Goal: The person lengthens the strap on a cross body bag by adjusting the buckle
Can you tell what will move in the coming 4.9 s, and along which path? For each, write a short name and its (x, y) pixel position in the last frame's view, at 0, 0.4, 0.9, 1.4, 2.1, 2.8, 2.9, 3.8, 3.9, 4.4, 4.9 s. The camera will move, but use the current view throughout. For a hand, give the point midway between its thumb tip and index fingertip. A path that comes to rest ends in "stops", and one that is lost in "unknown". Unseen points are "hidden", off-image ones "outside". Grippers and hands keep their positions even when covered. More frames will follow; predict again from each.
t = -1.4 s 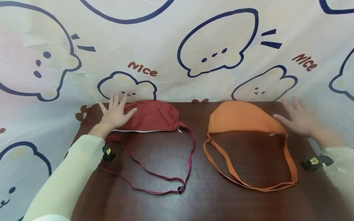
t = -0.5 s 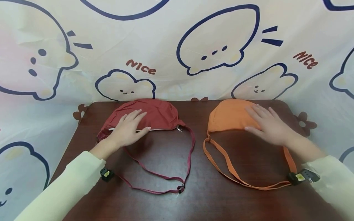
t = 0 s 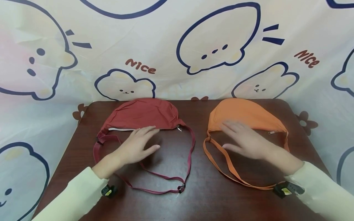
left hand: (156, 139) (164, 154) (170, 170) (171, 178) (169, 184) (167, 170) (167, 167) (170, 145) (171, 145) (165, 136) (166, 135)
right hand: (217, 136) (200, 156) (187, 171) (186, 177) (186, 177) (186, 165) (186, 163) (176, 146) (176, 143) (177, 134) (176, 133)

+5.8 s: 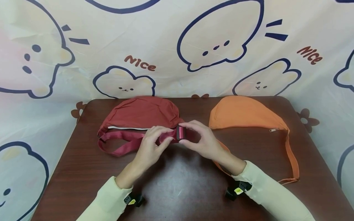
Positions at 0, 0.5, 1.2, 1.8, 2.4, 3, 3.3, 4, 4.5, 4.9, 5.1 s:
left hand: (169, 135) (168, 134) (170, 135) (169, 136) (170, 134) (159, 138) (158, 138) (158, 137) (165, 135) (166, 136) (163, 137)

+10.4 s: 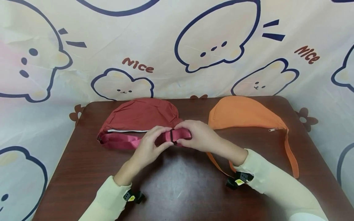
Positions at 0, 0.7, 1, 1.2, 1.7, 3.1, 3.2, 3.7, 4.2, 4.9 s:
left hand: (169, 137) (163, 139) (158, 138) (155, 138) (149, 139) (147, 139) (148, 140) stops
right hand: (173, 136) (175, 135) (178, 135) (179, 135) (182, 137) (175, 129) (172, 129) (166, 137) stops

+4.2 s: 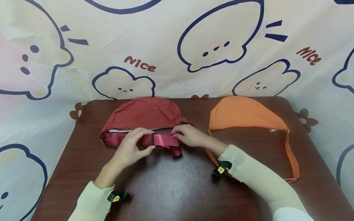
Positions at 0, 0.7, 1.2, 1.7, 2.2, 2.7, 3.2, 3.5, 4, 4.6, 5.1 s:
left hand: (151, 140) (151, 141) (148, 140) (143, 140) (132, 139) (125, 138) (116, 139) (114, 139) (112, 138) (112, 137) (120, 135)
right hand: (168, 136) (169, 136) (172, 134) (179, 131) (187, 126) (192, 123) (195, 121) (196, 120) (200, 119) (196, 123) (184, 139)

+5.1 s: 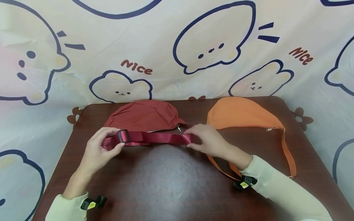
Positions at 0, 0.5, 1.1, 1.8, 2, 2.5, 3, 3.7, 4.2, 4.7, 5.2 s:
left hand: (118, 138) (124, 136) (135, 135) (140, 134) (142, 132) (143, 131) (144, 132) (132, 135) (135, 135) stops
right hand: (182, 141) (176, 156) (175, 161) (168, 136) (162, 131) (149, 130) (148, 131) (148, 131) (149, 131) (147, 131) (146, 131)

